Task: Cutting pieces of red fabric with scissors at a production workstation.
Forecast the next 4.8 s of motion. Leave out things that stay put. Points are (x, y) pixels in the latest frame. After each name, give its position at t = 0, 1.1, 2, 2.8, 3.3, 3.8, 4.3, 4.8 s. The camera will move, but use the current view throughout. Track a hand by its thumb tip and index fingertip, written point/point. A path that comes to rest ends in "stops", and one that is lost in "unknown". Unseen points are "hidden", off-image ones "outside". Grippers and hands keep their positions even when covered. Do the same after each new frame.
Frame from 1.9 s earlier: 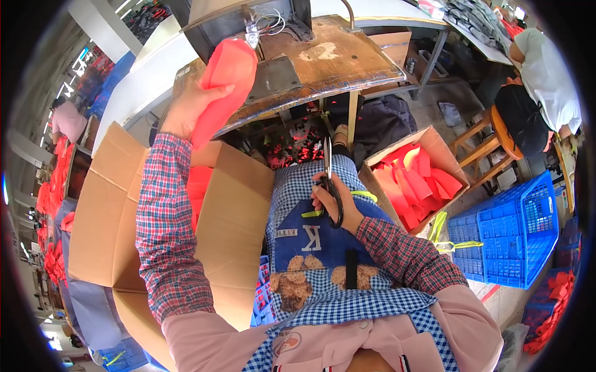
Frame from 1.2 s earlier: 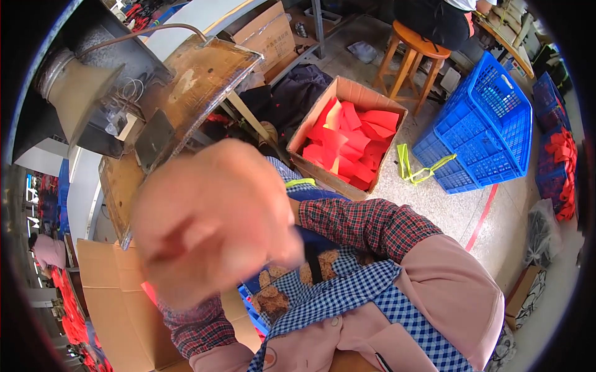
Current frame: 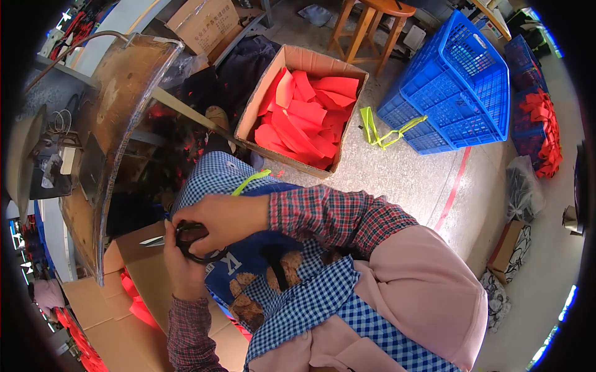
black-handled scissors: (182, 240) (183, 255) (209, 211) (183, 208) (174, 205) (194, 236) stops
red fabric piece: hidden hidden (154, 303) (181, 249) (186, 264) (176, 269) stops
left hand: (170, 225)/(182, 212) (166, 243)/(179, 234) (147, 305)/(146, 305) (177, 265)/(144, 254) (177, 264)/(178, 248) (161, 261)/(160, 248) stops
right hand: (198, 248)/(182, 229) (218, 213)/(209, 203) (210, 233)/(204, 208) (179, 234)/(168, 207) (170, 229)/(159, 203) (189, 255)/(189, 235) (185, 261)/(186, 240) (188, 256)/(188, 244)

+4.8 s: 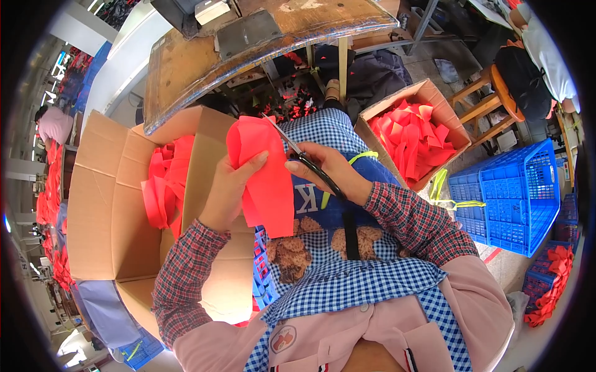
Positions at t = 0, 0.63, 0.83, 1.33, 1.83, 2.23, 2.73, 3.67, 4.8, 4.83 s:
black-handled scissors: (302, 157) (302, 160) (306, 162) (329, 143) (327, 142) (325, 142) (323, 142) (328, 143) (305, 171) (301, 175)
red fabric piece: (264, 172) (258, 181) (255, 177) (190, 81) (193, 46) (192, 47) (248, 71) hidden hidden hidden
left hand: (262, 154)/(266, 145) (265, 161)/(269, 155) (259, 154)/(265, 148) (192, 54)/(197, 49) (198, 18)/(203, 17) (200, 20)/(206, 20) (261, 44)/(267, 42) (161, 203)/(150, 204) (268, 153)/(275, 143) (271, 155)/(280, 145)
right hand: (289, 167)/(287, 158) (291, 168)/(294, 170) (293, 169)/(298, 172) (319, 137)/(313, 148) (315, 141)/(315, 152) (315, 141)/(309, 149) (314, 143)/(313, 152) (318, 143)/(315, 147) (306, 179)/(296, 154) (302, 179)/(289, 158)

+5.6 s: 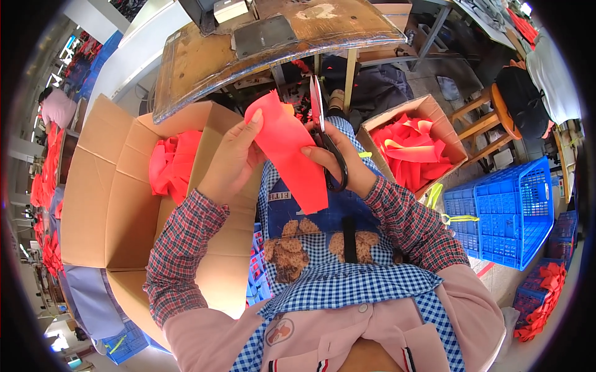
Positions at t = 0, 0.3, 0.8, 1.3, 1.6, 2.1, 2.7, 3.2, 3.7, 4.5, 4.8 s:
black-handled scissors: (320, 135) (322, 135) (331, 125) (325, 141) (318, 155) (313, 154) (317, 156) (318, 159) (340, 143) (330, 153) (328, 152)
red fabric piece: (290, 149) (291, 150) (294, 166) (279, 164) (280, 164) (280, 165) (277, 166) (274, 171) (243, 142) (204, 62) (206, 62)
left hand: (259, 118)/(276, 115) (275, 125)/(284, 117) (299, 150)/(300, 133) (283, 143)/(285, 134) (282, 142)/(284, 134) (285, 144)/(286, 133) (284, 145)/(284, 135) (288, 153)/(286, 145) (248, 111)/(255, 110) (213, 21)/(227, 23) (222, 23)/(235, 24)
right hand: (303, 150)/(301, 131) (304, 153)/(299, 133) (304, 139)/(311, 111) (310, 151)/(312, 134) (303, 163)/(302, 150) (299, 164)/(297, 151) (304, 164)/(302, 158) (306, 166)/(308, 167) (331, 139)/(323, 153) (318, 154)/(314, 155) (316, 156)/(313, 158)

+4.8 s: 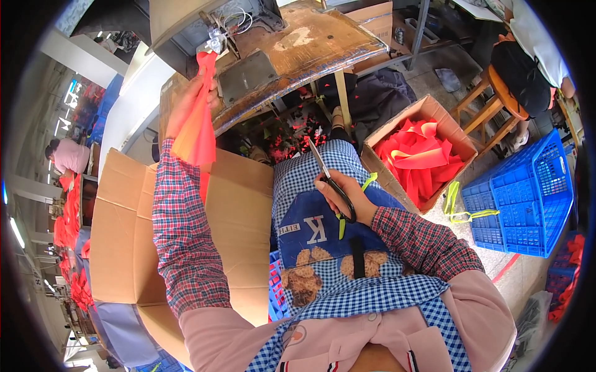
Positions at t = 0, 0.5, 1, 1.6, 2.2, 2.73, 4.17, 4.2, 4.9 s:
black-handled scissors: (329, 179) (328, 181) (328, 178) (332, 177) (334, 177) (322, 180) (317, 168) stops
red fabric piece: (198, 113) (198, 116) (278, 126) hidden hidden hidden hidden hidden hidden
red fabric piece: hidden hidden hidden hidden hidden (222, 167) (280, 189) (279, 189) (281, 223)
left hand: (204, 75)/(217, 71) (203, 75)/(217, 73) (288, 80)/(304, 94) (183, 180)/(186, 174) (199, 249)/(197, 243) (214, 208)/(212, 190) (294, 208)/(277, 175) (289, 204)/(268, 172) (287, 203)/(282, 187)
right hand: (317, 186)/(316, 187) (316, 186)/(316, 186) (315, 187)/(315, 185) (319, 183)/(319, 183) (323, 183)/(323, 183) (319, 174)/(308, 183) (294, 182)/(293, 164) (296, 180)/(293, 163) (294, 188)/(296, 163)

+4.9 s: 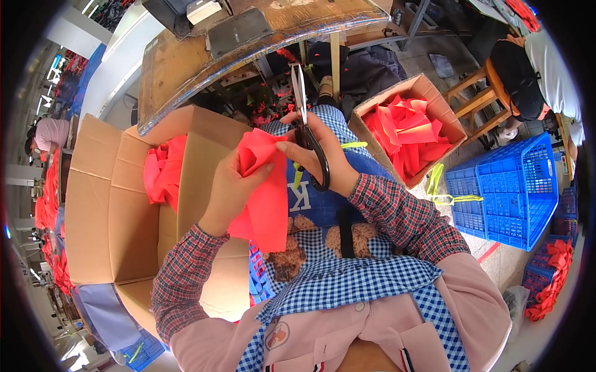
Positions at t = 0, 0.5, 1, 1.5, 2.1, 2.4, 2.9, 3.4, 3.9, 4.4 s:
black-handled scissors: (304, 128) (301, 148) (292, 161) (293, 161) (297, 164) (307, 159) (321, 143) (318, 144) (317, 144) (312, 144)
red fabric piece: (264, 188) (253, 179) (252, 180) (251, 179) (250, 185) (241, 174) (172, 63) (180, 49) (178, 48) (251, 67)
left hand: (271, 165)/(266, 149) (256, 152)/(254, 142) (255, 150)/(254, 141) (254, 151)/(253, 141) (261, 158)/(260, 152) (249, 147)/(249, 138) (180, 34)/(186, 26) (190, 19)/(196, 12) (190, 20)/(195, 13) (271, 40)/(280, 32)
right hand: (280, 149)/(284, 123) (287, 153)/(283, 147) (277, 170)/(280, 161) (279, 169)/(280, 164) (283, 171)/(289, 174) (293, 162)/(297, 177) (313, 137)/(306, 151) (305, 147)/(309, 157) (304, 148)/(303, 154) (300, 149)/(302, 159)

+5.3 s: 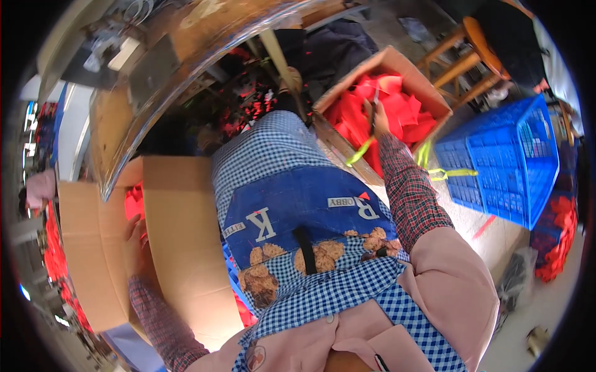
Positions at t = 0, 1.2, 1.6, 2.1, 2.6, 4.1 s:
black-handled scissors: (373, 112) (234, 161) (226, 156) (227, 152) (232, 186) (234, 186)
red fabric piece: hidden (147, 195) (206, 214) (207, 218) (195, 213) (200, 217)
left hand: (139, 222)/(141, 217) (162, 226)/(149, 198) (204, 209)/(187, 179) (205, 211)/(203, 190) (190, 203)/(186, 185) (198, 207)/(196, 189)
right hand: (373, 101)/(365, 99) (218, 179)/(209, 156) (217, 175)/(205, 157) (211, 167)/(208, 155) (216, 200)/(221, 191) (220, 198)/(229, 196)

